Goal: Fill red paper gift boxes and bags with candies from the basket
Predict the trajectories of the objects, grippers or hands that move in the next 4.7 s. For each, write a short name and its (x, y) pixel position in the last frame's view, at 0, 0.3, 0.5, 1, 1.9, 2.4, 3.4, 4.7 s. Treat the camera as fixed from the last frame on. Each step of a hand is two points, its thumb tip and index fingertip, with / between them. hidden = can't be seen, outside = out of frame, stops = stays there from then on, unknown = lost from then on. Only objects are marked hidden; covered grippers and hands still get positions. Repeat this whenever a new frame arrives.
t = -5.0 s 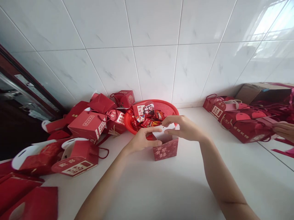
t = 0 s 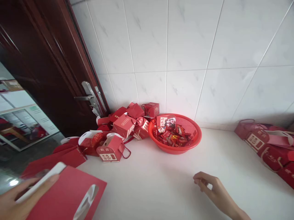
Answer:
plain red gift bag with oval window: hidden (132, 177) (159, 171) (171, 162) (171, 168) stops
right hand: (196, 178)/(194, 182) (191, 175)/(188, 177) (190, 163)/(184, 155) (177, 151)/(176, 155) (177, 125)/(177, 128) (185, 122)/(184, 123) (189, 122)/(190, 121) (189, 123)/(190, 121)

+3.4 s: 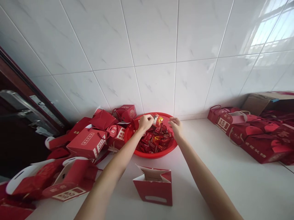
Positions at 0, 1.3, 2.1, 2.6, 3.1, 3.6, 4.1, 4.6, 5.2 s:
left hand: (152, 119)/(154, 123) (164, 139)/(163, 139) (166, 121)/(168, 119) (163, 122)/(165, 122) (159, 134)/(162, 133) (160, 123)/(159, 126) (161, 131)/(162, 132) (169, 129)/(164, 131) (168, 119)/(167, 121)

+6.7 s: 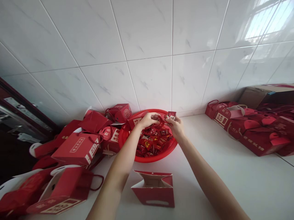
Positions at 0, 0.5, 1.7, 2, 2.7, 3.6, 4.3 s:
left hand: (159, 123)/(162, 117) (159, 120)/(160, 116) (161, 117)/(164, 113) (164, 118)/(166, 116) (165, 141)/(169, 141) (168, 135)/(164, 134) (163, 125)/(162, 122)

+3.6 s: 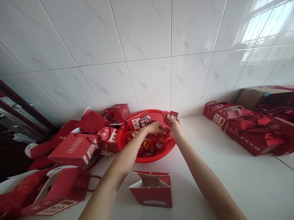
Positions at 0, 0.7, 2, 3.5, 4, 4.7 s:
plain red gift bag with oval window: (152, 191) (152, 191) (152, 191) (155, 180) (155, 181) (158, 175)
handful of red wrapped candies: (171, 118) (172, 117) (166, 116) (155, 157) (150, 167) hidden
left hand: (166, 135)/(162, 134) (161, 126)/(160, 123) (159, 119)/(156, 113) (146, 180)/(150, 154) (146, 179)/(152, 155) (148, 169)/(151, 155)
right hand: (166, 116)/(171, 118) (168, 116)/(171, 117) (164, 116)/(167, 116) (153, 158)/(149, 162) (149, 162)/(143, 165) (159, 146)/(152, 144)

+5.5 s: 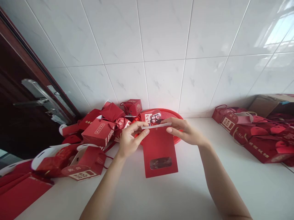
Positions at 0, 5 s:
plain red gift bag with oval window: (159, 152) outside
flat red gift box with window: (23, 196) (157, 176)
left hand: (149, 130)/(148, 127) (141, 172)/(139, 164)

